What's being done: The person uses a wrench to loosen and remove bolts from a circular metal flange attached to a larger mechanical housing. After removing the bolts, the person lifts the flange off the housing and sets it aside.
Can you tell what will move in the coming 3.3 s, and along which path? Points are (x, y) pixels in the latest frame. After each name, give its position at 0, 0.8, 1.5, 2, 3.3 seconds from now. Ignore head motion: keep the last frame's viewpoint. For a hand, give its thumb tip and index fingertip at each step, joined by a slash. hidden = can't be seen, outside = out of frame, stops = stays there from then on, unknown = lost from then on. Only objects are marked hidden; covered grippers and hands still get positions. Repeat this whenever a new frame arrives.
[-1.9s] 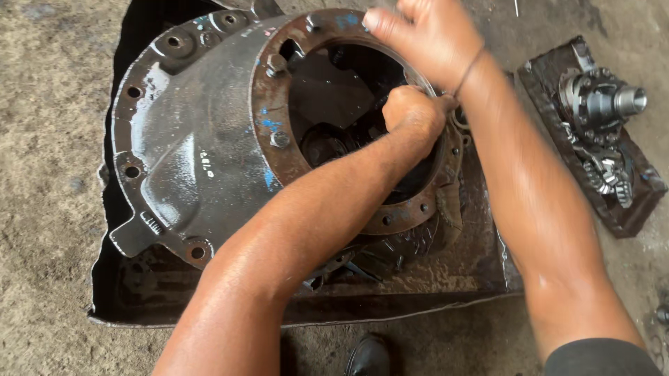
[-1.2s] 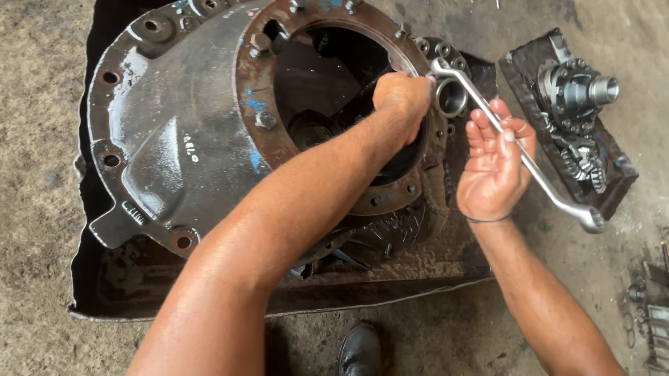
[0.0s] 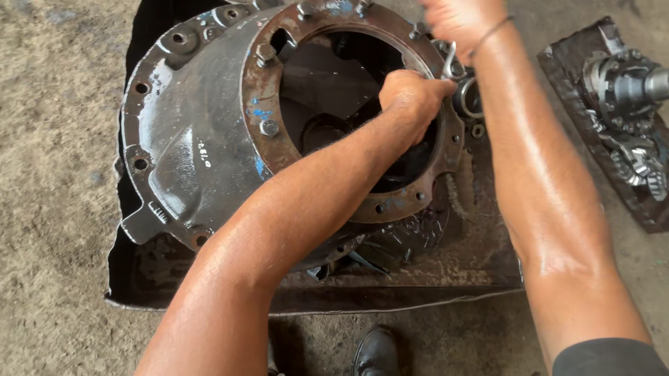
silver double-ended ring wrench: (458, 26) (446, 6) outside (514, 65) (516, 99)
left hand: (454, 85)/(434, 97) (454, 83)/(437, 94) (453, 80)/(424, 89) (456, 77)/(426, 90) (466, 59)/(460, 34)
right hand: outside/(403, 7) (374, 8)/(389, 31) outside (533, 37)/(517, 28) (479, 156)/(484, 140)

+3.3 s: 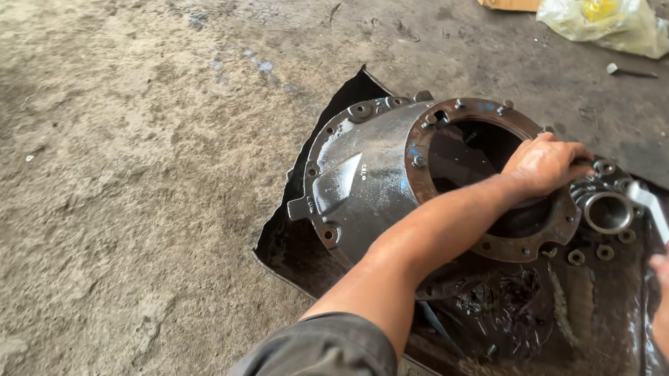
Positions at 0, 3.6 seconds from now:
silver double-ended ring wrench: (661, 225) outside
right hand: (606, 272)/(615, 255) outside

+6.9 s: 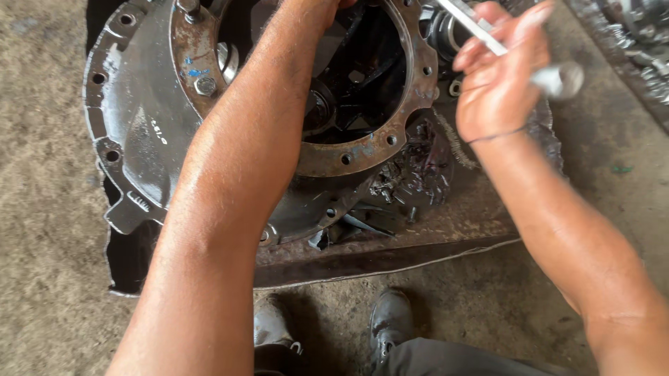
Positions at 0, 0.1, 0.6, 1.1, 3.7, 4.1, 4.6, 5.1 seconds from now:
silver double-ended ring wrench: (486, 38) (502, 23) (475, 6) hidden hidden outside outside outside
right hand: (535, 23)/(497, 36) (569, 5)/(529, 20) outside outside (440, 27)/(451, 40) outside outside/(408, 4) outside/(412, 6)

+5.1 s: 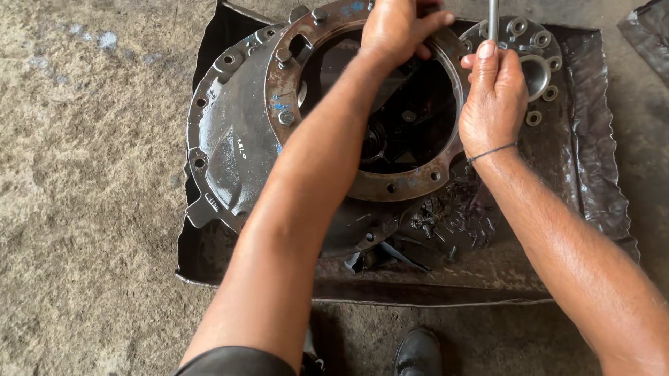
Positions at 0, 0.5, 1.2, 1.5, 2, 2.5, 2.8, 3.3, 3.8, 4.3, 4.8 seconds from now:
left hand: (458, 16)/(435, 2) (463, 19)/(439, 8) (460, 17)/(437, 8) (455, 18)/(431, 2) (451, 18)/(432, 9) (448, 21)/(435, 9) (446, 14)/outside (446, 23)/(421, 6) (441, 28)/(433, 7) (436, 24)/(415, 16) (442, 20)/(433, 22)
right hand: (487, 42)/(473, 61) (485, 45)/(473, 64) (484, 44)/(471, 63) (480, 48)/(467, 67) (480, 49)/(464, 69) (478, 51)/(462, 72) (477, 50)/(464, 70) (478, 50)/(460, 72) (480, 50)/(462, 73) (481, 51)/(464, 72) (484, 48)/(466, 65)

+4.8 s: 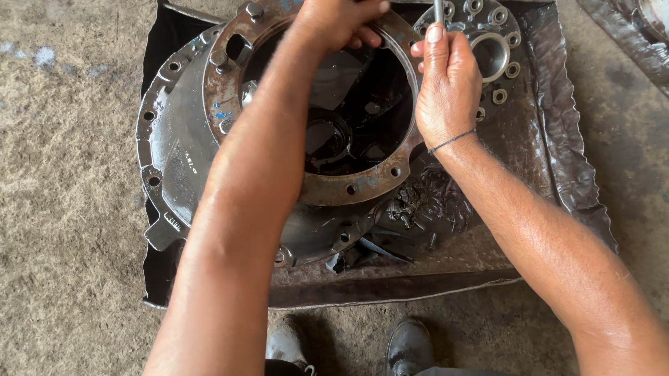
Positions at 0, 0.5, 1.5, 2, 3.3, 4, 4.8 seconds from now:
silver double-ended ring wrench: (440, 37) (437, 36) (436, 37) hidden (379, 68) (290, 31) (311, 201)
steel hex bolt: (227, 126) (227, 126) (227, 126) (227, 126) (228, 116) (258, 106) (182, 132)
left hand: (392, 3)/(384, 5) (397, 6)/(389, 11) (376, 2)/(370, 20) unknown

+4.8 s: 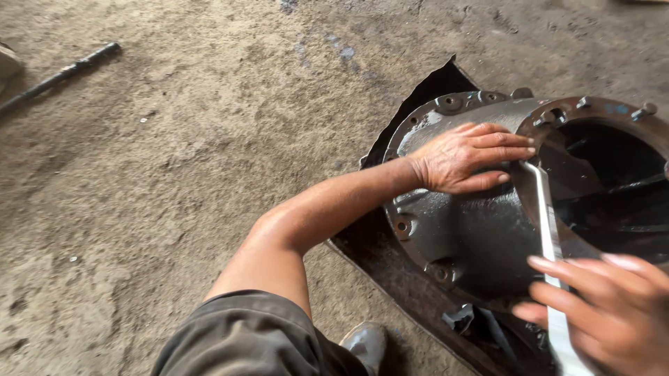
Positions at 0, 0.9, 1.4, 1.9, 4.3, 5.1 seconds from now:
silver double-ended ring wrench: (551, 261) (618, 156) (600, 142) hidden (446, 106) (503, 152)
steel hex bolt: (528, 160) (539, 158) hidden hidden (459, 158) (504, 157)
left hand: (503, 176)/(529, 146) (534, 166)/(532, 153) unknown
right hand: (510, 288)/(538, 272) (610, 152)/(607, 157) (577, 144)/(582, 129) (556, 137)/(582, 129) (640, 242)/(634, 229) (638, 237)/(631, 230)

